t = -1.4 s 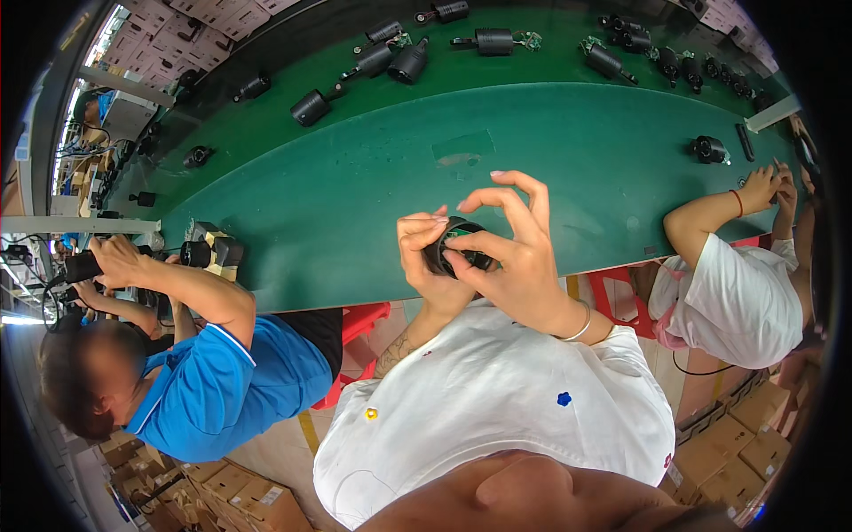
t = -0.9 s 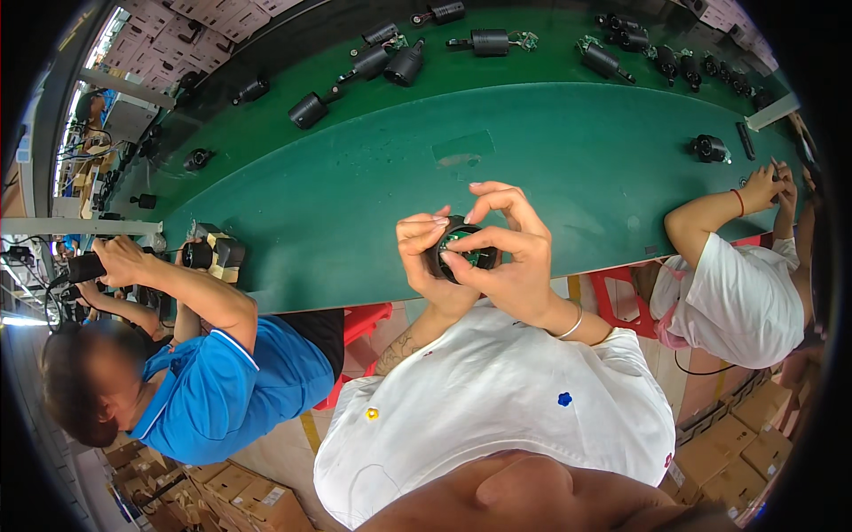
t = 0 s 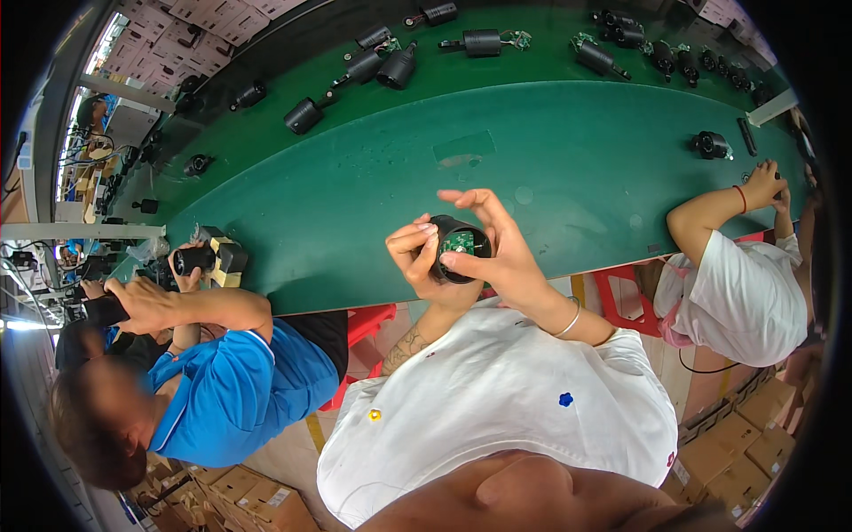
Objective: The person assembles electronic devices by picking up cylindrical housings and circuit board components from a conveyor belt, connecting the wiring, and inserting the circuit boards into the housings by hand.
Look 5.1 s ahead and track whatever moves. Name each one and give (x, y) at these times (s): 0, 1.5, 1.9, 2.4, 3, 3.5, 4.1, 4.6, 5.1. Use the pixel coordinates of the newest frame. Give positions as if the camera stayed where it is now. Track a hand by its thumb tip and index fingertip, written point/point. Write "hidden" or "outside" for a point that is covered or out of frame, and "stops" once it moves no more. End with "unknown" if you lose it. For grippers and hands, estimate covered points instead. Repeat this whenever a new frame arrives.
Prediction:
black cylindrical housing: (458, 249) (552, 71) (539, 69) (529, 63) stops
black cylindrical housing: (363, 66) (363, 66) (363, 66) (363, 66) (338, 66) (439, 148) (458, 153) stops
black cylindrical housing: (481, 43) (481, 43) (481, 43) (481, 43) (481, 43) (481, 43) (471, 45) (501, 104) (526, 135)
left hand: (480, 235)/(441, 235) (293, 480)/(244, 453) (253, 439)/(231, 436) (232, 389)/(178, 334) (211, 342)/(198, 319) (289, 414)/(276, 388) (203, 353)/(218, 328) (216, 342)/(234, 285) (241, 342)/(265, 275)
right hand: (448, 258)/(456, 202) (540, 82)/(561, 50) (530, 76)/(542, 52) (399, 63)/(397, 38) (357, 79)/(346, 51) (447, 166)/(435, 128) (462, 51)/(451, 38) (495, 116)/(489, 85) (604, 73)/(607, 59)

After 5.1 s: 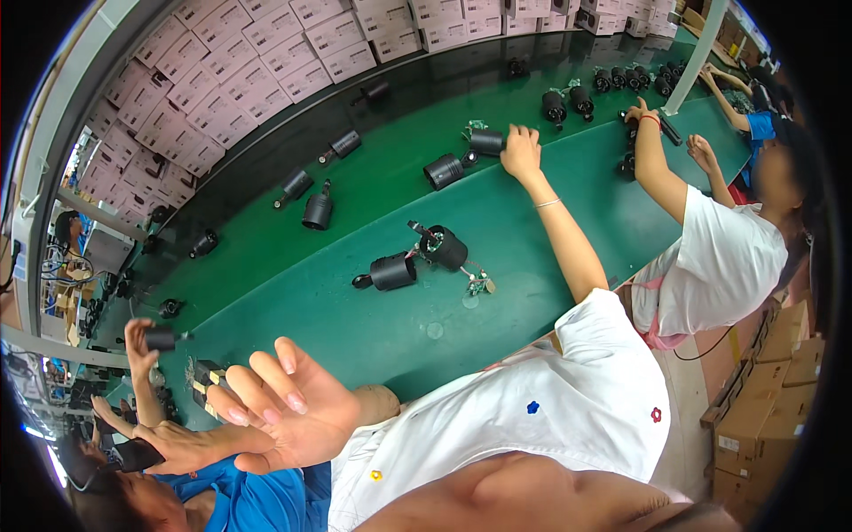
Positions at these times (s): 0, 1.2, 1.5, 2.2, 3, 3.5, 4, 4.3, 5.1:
black cylindrical housing: (489, 142) (465, 335) (463, 341) (457, 346) (470, 327) (458, 315) (458, 316) (457, 316) (448, 310)
green circuit board with wires: (474, 129) (462, 275) (475, 282) (478, 297) (463, 276) (455, 288) (446, 307) stops
left hand: (237, 458)/(245, 411) (453, 343)/(475, 293) (454, 357)/(481, 310) (479, 369)/(468, 306) (487, 349)/(462, 291) (489, 323)/(431, 276) (474, 303)/(454, 281) (468, 299)/(448, 284) (455, 298)/(438, 280)
right hand: (506, 147)/(505, 133) (477, 259)/(462, 259) (478, 276)/(472, 274) (469, 283)/(486, 290) (472, 286)/(470, 273) (471, 300)/(466, 295) (470, 316)/(461, 316) (467, 311)/(459, 307) (454, 310)/(447, 304)

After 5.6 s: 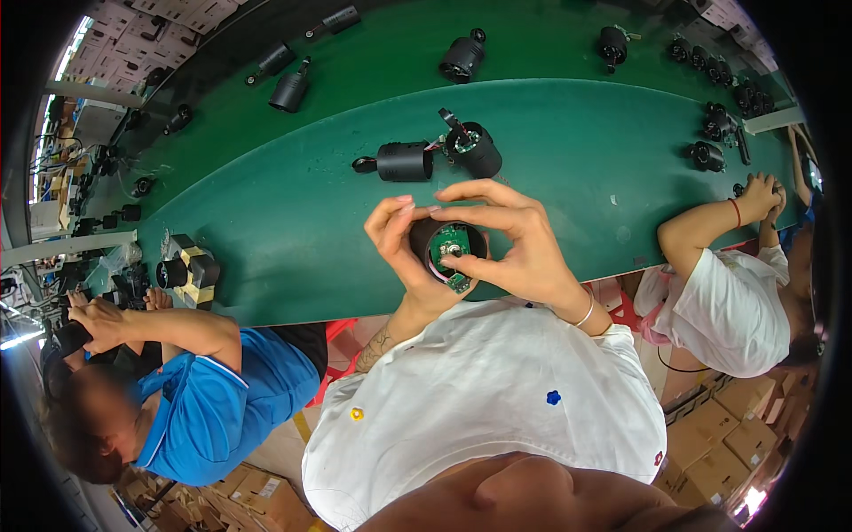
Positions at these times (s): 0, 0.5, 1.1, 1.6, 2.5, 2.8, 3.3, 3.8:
green circuit board with wires: (450, 245) (450, 243) (444, 234) (452, 242) (455, 235) (453, 234) (465, 231) (461, 235)
left hand: (474, 233)/(417, 206) (483, 239)/(427, 196) (480, 235)/(420, 196) (483, 235)/(443, 211) (459, 225)/(435, 224) (460, 224)/(436, 220) (473, 256)/(456, 211) (460, 257)/(457, 206)
right hand: (454, 262)/(441, 223) (453, 262)/(439, 221) (466, 270)/(467, 252) (463, 253)/(465, 240) (444, 253)/(456, 230) (436, 254)/(459, 207) (452, 243)/(472, 198) (449, 245)/(465, 200)

